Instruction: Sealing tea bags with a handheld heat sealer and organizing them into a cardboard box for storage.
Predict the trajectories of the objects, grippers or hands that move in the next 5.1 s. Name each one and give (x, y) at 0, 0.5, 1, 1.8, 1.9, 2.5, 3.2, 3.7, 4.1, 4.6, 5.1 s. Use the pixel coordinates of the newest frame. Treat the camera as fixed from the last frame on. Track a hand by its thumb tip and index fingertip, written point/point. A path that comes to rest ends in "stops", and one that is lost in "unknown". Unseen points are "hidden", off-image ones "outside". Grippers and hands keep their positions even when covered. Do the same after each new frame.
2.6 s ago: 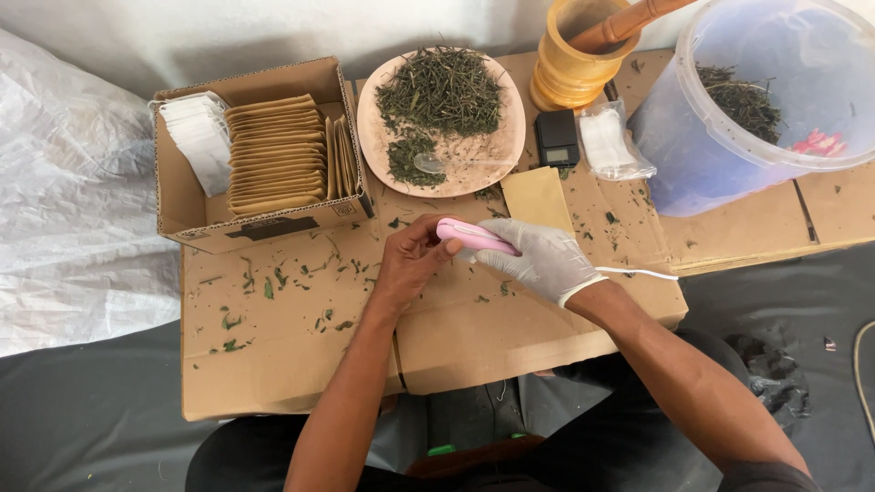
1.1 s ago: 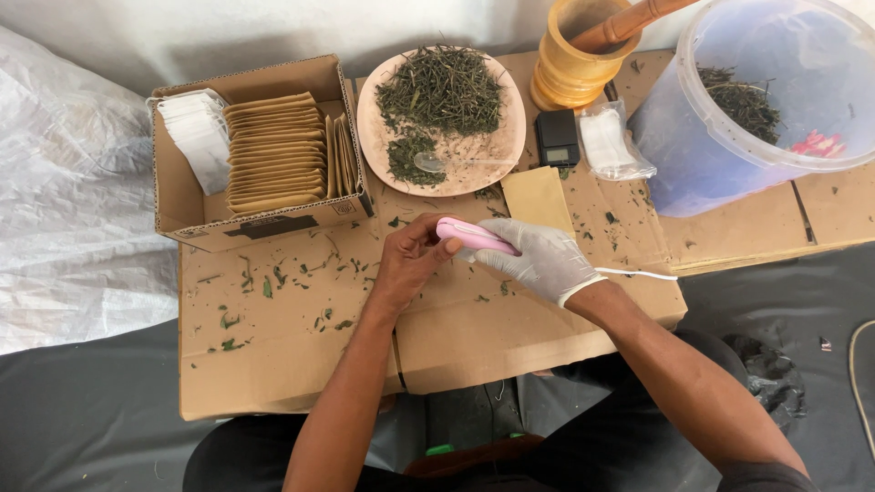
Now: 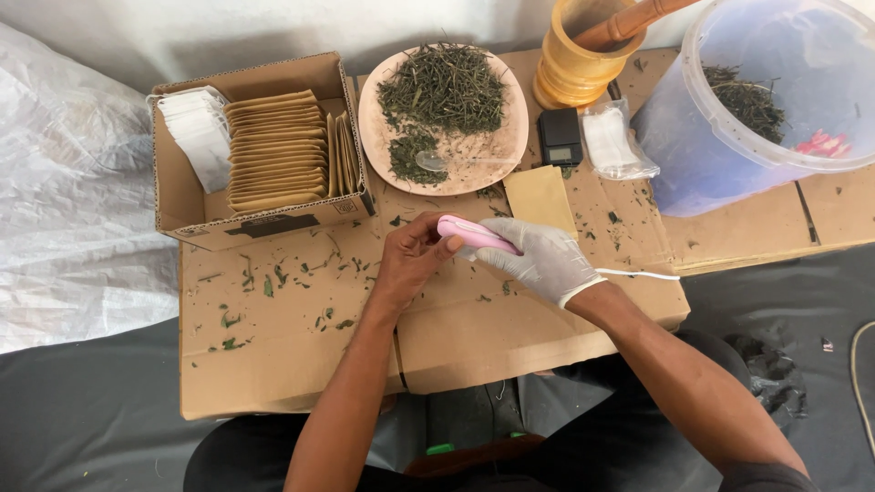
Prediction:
right hand: (475, 255)/(475, 224) (480, 243)/(484, 210) (484, 243)/(483, 211) (477, 242)/(480, 201) (476, 243)/(480, 203) (474, 244)/(479, 211) stops

